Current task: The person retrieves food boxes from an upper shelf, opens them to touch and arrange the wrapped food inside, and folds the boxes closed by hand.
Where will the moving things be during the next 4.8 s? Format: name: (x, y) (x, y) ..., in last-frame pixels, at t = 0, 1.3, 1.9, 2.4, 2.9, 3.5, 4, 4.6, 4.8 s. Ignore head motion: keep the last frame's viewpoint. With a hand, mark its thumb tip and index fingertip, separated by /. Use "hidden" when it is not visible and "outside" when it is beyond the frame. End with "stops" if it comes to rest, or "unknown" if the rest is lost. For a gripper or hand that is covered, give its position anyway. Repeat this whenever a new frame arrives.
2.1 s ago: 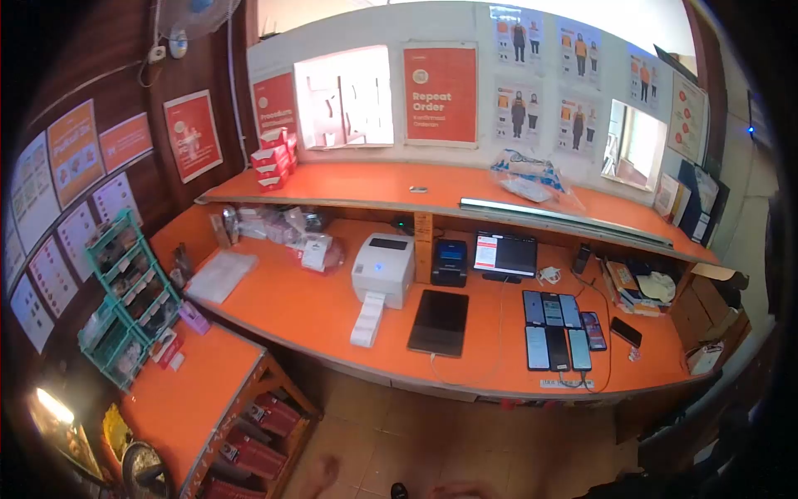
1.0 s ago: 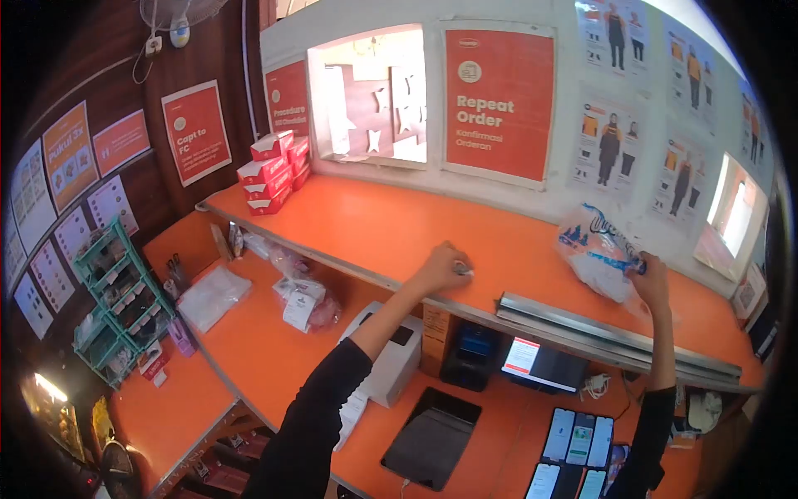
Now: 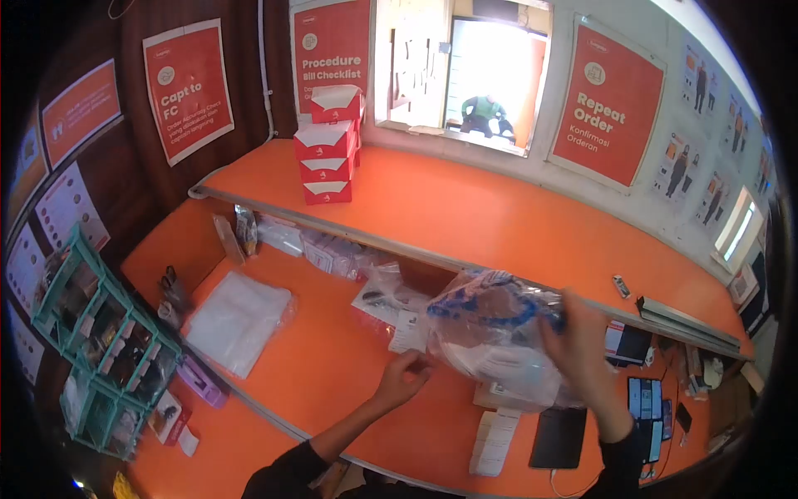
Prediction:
left hand: (434, 374)/(435, 362) (254, 195)/(264, 183) (299, 156)/(315, 157) (301, 160)/(316, 162) (302, 157)/(316, 159) (302, 155)/(316, 157) (299, 141)/(313, 142) stops
right hand: (546, 316)/(562, 302) (406, 302)/(412, 297) (364, 136)/(360, 148) (368, 140)/(355, 151) (360, 139)/(348, 152) (361, 136)/(350, 146) (357, 122)/(355, 116) (357, 120)/(349, 122) (357, 121)/(342, 124)

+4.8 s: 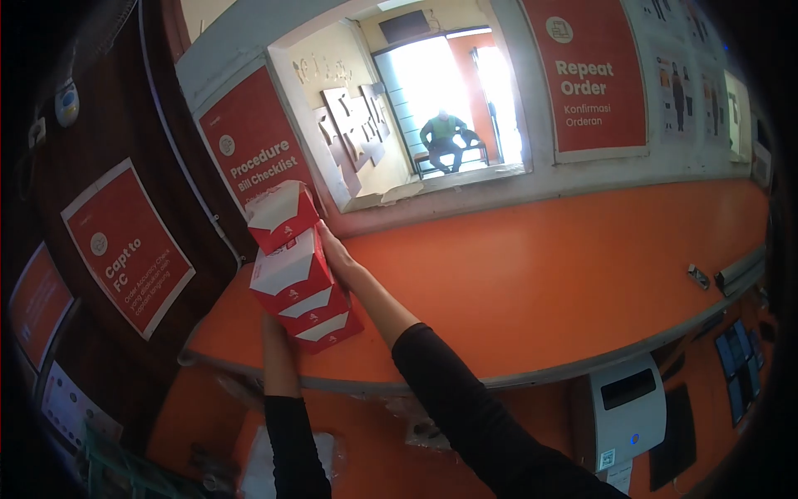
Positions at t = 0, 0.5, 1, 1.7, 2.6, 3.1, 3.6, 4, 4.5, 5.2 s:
red and white food box: (282, 215) (281, 215) (274, 215) (269, 218) (409, 459) outside outside outside outside outside
left hand: (261, 268)/(280, 259) (228, 255)/(241, 236) (257, 230)/(241, 218) (256, 239)/(255, 232) (305, 440)/(361, 384) (386, 486)/(447, 444) outside/(532, 478) outside outside outside
right hand: (319, 220)/(304, 228) (317, 198)/(315, 186) (297, 224)/(308, 195) (285, 226)/(299, 204) outside outside outside outside outside outside

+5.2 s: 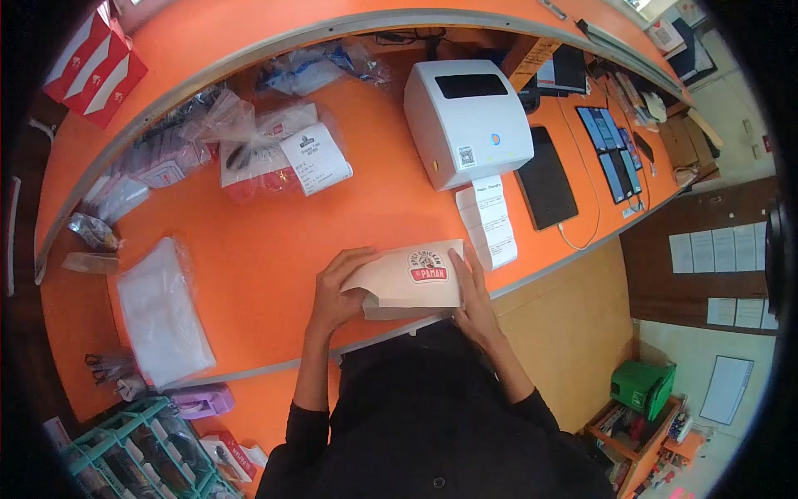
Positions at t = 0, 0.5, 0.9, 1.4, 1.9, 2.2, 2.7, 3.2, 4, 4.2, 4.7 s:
red and white food box: (409, 279) (405, 274) (406, 275) (408, 278) (408, 283) (407, 283) (410, 271) (416, 264) (401, 266) (392, 262) (356, 270)
left hand: (366, 287)/(379, 257) (361, 265)/(364, 246) (374, 278)/(350, 239) (383, 282)/(359, 245) (375, 276)/(362, 246) (368, 274)/(360, 246) (357, 243)/(363, 239) (362, 239)/(368, 239) (363, 238)/(366, 243) (361, 239)/(363, 241) (356, 242)/(361, 243)
right hand: (461, 295)/(453, 253) (465, 282)/(457, 243) (469, 276)/(458, 240) (462, 271)/(464, 239) (453, 263)/(461, 238) (455, 249)/(465, 245) (451, 215)/(457, 223) (449, 201)/(444, 207) (520, 252)/(509, 248) (490, 304)/(484, 299) (499, 297)/(498, 288)

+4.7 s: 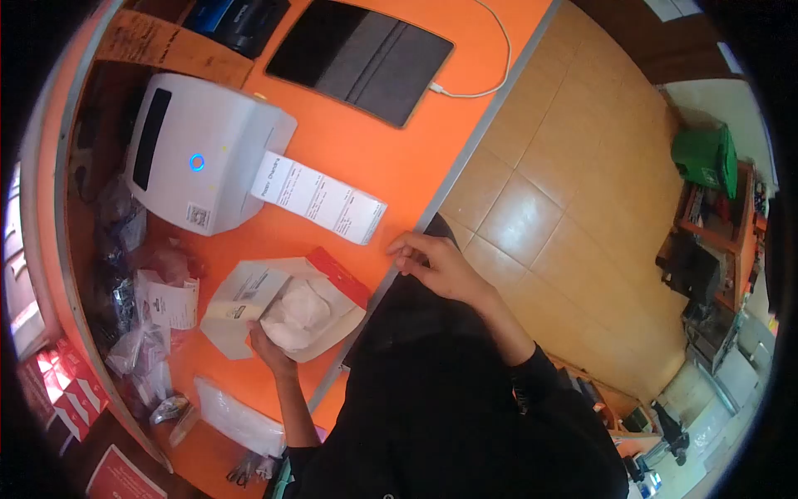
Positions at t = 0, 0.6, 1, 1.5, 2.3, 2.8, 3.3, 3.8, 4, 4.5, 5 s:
red and white food box: (289, 307) (296, 309) (302, 309) (286, 306) (289, 307) (288, 313) (284, 334) (292, 341) stops
red and white food box: (83, 425) (83, 425) (83, 425) (83, 425) (83, 425) (83, 425) (83, 425) (83, 425) (83, 425) (84, 454) (124, 498)
left hand: (246, 321)/(261, 302) (252, 327)/(264, 304) (250, 325)/(262, 307) (229, 324)/(254, 297) (246, 323)/(267, 317) (252, 337)/(271, 328) (282, 377)/(268, 355) (114, 434)/(123, 452) (64, 409)/(85, 459) (74, 425)/(97, 464) (146, 498)/outside
right hand: (404, 260)/(396, 251) (339, 295)/(345, 271) (326, 291)/(336, 277) (318, 287)/(328, 273) (323, 278)/(328, 265) (312, 286)/(318, 274) (302, 275)/(309, 265) (269, 268)/(277, 260) (276, 262)/(283, 253) (285, 237)/(296, 228) (122, 410)/(125, 393)

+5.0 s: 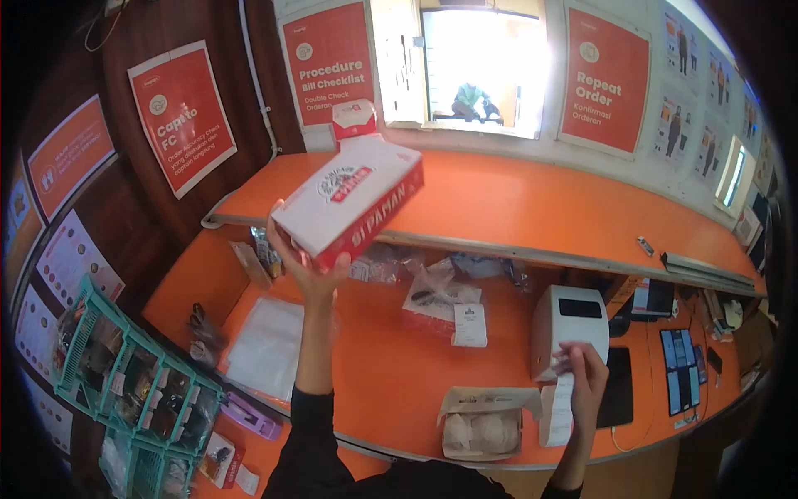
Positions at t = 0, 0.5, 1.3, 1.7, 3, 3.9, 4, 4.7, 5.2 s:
red and white food box: (349, 203) (396, 361) (369, 414) (365, 414) (355, 399) (362, 392) (367, 388) (399, 394) (403, 409)
left hand: (348, 251)/(276, 208) (387, 412)/(323, 343) (361, 447)/(334, 402) (362, 447)/(333, 401) (362, 447)/(331, 402) (364, 446)/(333, 393) (365, 446)/(333, 392) (382, 444)/(356, 392) (388, 456)/(359, 407)
right hand: (576, 349)/(564, 345) (467, 352)/(464, 323) (402, 420)/(408, 396) (392, 422)/(396, 382) (357, 359)/(358, 354) (376, 369)/(374, 363) (393, 365)/(388, 356) (520, 386)/(524, 382) (534, 379)/(539, 374)

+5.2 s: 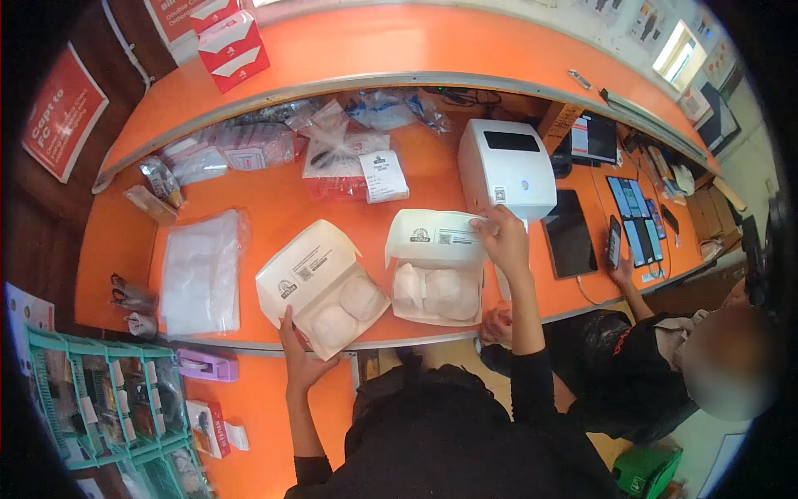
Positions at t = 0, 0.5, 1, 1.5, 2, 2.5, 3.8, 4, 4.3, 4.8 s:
red and white food box: (325, 293) (340, 320) stops
red and white food box: (229, 44) (229, 44) (229, 44) (223, 38) (355, 191) (376, 418) outside (439, 423) (435, 440) (449, 433)
left hand: (340, 355)/(288, 308) (351, 378)/(295, 332) (213, 255)/(189, 252) (258, 36)/(198, 44) (327, 300)/(251, 208) (354, 470)/(285, 464) outside (402, 476)/(404, 390) (383, 480)/(394, 373) (379, 473)/(370, 351)
right hand: (475, 224)/(481, 217) (494, 268)/(505, 247) (464, 346)/(467, 343) (500, 334)/(504, 329) (519, 337)/(521, 316) (476, 460)/(484, 423) outside/(583, 496) (491, 463)/(477, 423) (488, 443)/(478, 431) (514, 474)/(483, 420)

